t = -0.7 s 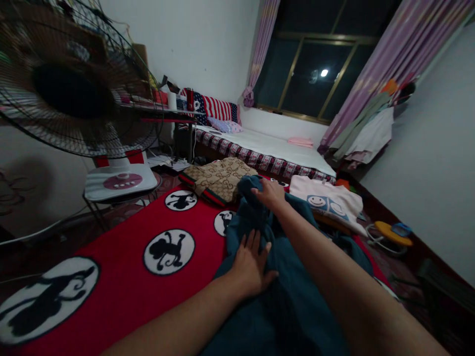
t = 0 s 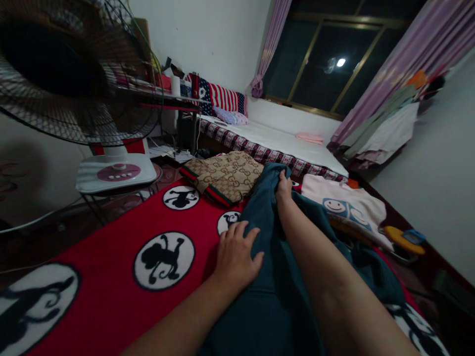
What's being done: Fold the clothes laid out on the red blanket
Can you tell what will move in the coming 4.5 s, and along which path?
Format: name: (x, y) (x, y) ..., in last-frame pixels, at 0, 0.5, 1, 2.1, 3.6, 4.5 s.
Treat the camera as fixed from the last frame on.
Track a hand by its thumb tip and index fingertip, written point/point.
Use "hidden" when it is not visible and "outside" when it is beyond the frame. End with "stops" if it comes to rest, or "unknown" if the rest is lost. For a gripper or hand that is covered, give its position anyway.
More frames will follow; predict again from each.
dark teal coat: (286, 279) (274, 267) (277, 290) outside (310, 354) (283, 291)
left hand: (262, 253)/(262, 233) (240, 226)/(233, 215) (240, 226)/(238, 226) unknown
right hand: (282, 169)/(278, 170) (263, 170)/(264, 167) (293, 267)/(270, 252) outside/(294, 296) outside (290, 219)/(295, 217)

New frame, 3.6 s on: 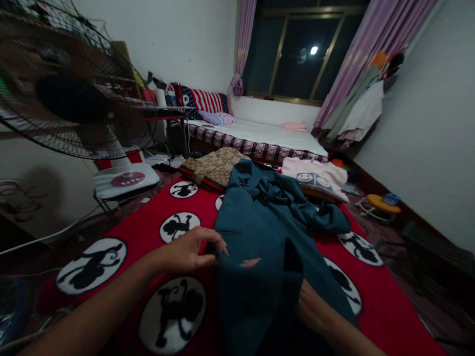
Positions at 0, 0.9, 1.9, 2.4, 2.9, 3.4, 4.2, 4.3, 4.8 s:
dark teal coat: (269, 242) (269, 239) (267, 235) (263, 230) (266, 227) (266, 235) stops
left hand: (215, 260)/(223, 260) (249, 216)/(247, 203) (250, 216)/(248, 205) (253, 217)/(257, 204) (257, 221)/(258, 209) (247, 211)/(245, 198) (235, 216)/(229, 211) (234, 222)/(224, 217) (230, 231)/(226, 214)
right hand: (267, 274)/(250, 266) (269, 190)/(274, 189) (259, 183)/(262, 177) (257, 164)/(257, 165) (248, 167)/(257, 156) (246, 171)/(250, 161) (262, 280)/(244, 258) (261, 296)/(240, 270) (272, 290)/(250, 263)

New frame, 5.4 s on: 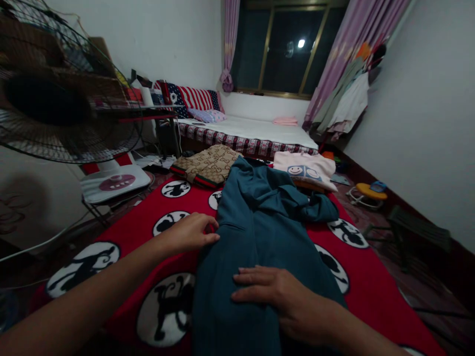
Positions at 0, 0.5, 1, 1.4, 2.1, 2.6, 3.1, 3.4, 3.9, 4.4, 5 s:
dark teal coat: (263, 235) (261, 229) (264, 234) (263, 231) (261, 226) (265, 222) (263, 219) (265, 217) (266, 218) (264, 223) (260, 230)
left hand: (220, 238)/(221, 233) (245, 229)/(242, 210) (249, 203)/(242, 191) (233, 188)/(232, 184) (241, 205)/(234, 197) (231, 225)/(229, 227) (246, 171)/(251, 162) (245, 168)/(247, 164) (253, 182)/(249, 166) (253, 187)/(252, 178) (222, 233)/(226, 230)
right hand: (266, 312)/(232, 297) (284, 297)/(257, 305) (288, 198)/(294, 186) (318, 158)/(318, 155) (253, 256)/(251, 234) (236, 218)/(236, 201) (230, 225)/(225, 213) (230, 227)/(227, 210) (228, 227)/(233, 206) (229, 225)/(232, 209) (242, 218)/(239, 207)

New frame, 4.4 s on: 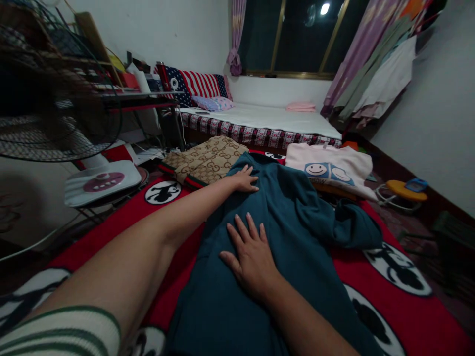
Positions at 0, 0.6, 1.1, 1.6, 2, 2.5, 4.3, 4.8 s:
dark teal coat: (271, 242) (264, 263) (270, 276) (273, 284) (268, 293) (267, 292) (263, 269) (259, 274)
left hand: (258, 190)/(259, 178) (204, 277)/(212, 266) (227, 343)/(246, 269) (247, 323)/(253, 296) outside outside (257, 222)/(262, 223) (255, 223)/(259, 222)
right hand: (220, 251)/(227, 224) (240, 238)/(237, 220) (253, 269)/(248, 242) outside/(319, 338) outside outside (379, 154)/(362, 147) (350, 318)/(344, 283)

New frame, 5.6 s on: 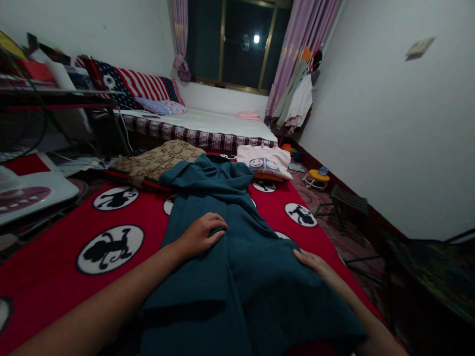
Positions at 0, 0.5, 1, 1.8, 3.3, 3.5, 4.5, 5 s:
dark teal coat: (226, 242) (221, 238) (205, 235) (203, 217) (212, 244) (210, 243) (204, 249) (203, 244)
left hand: (223, 233)/(230, 231) (220, 191)/(224, 180) (203, 157)/(203, 154) (234, 179)/(228, 162) (224, 216)/(241, 219) (220, 222)/(238, 226) (224, 214)/(228, 188) (219, 229)/(221, 215)

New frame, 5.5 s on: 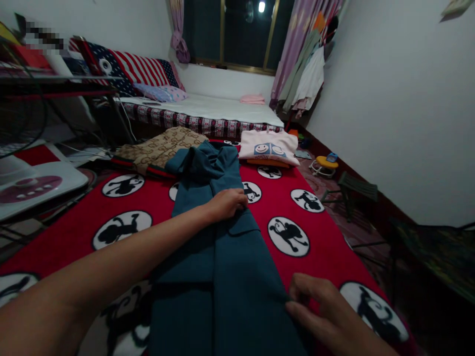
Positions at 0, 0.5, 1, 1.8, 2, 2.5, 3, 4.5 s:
dark teal coat: (214, 232) (213, 222) (214, 217) (207, 216) (206, 215) (211, 209) (213, 215) (217, 202)
left hand: (242, 207)/(246, 210) (241, 214)/(232, 197) (241, 212)/(236, 197) (174, 161)/(170, 150) (181, 164)/(180, 154) (217, 217)/(226, 208) (186, 259)/(215, 232) (232, 201)/(231, 188)
right hand: (287, 300)/(292, 308) (246, 207)/(245, 206) (245, 182)/(244, 182) (217, 182)/(219, 174) (219, 179)/(218, 175) (243, 167)/(234, 169) (233, 170)/(231, 172) (213, 149)/(216, 141)

